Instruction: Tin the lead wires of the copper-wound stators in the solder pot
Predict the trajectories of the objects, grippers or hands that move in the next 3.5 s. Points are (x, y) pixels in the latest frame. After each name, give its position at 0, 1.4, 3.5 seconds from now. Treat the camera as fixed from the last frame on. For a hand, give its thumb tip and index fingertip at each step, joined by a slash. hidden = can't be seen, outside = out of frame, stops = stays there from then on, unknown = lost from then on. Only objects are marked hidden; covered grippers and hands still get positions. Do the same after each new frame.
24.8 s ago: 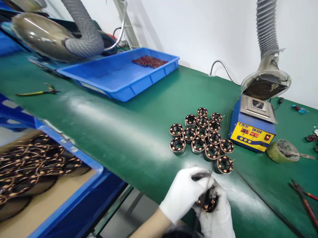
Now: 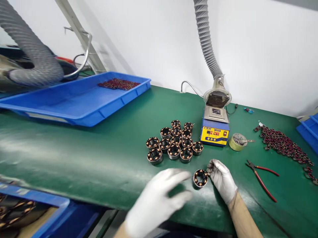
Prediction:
copper-wound stator: (200, 179) (205, 191) (199, 197)
left hand: (188, 192)/(190, 178) (191, 160)/(191, 160) (195, 176)/(193, 175)
right hand: (214, 163)/(214, 162) (209, 183)/(198, 179) (188, 199)/(196, 191)

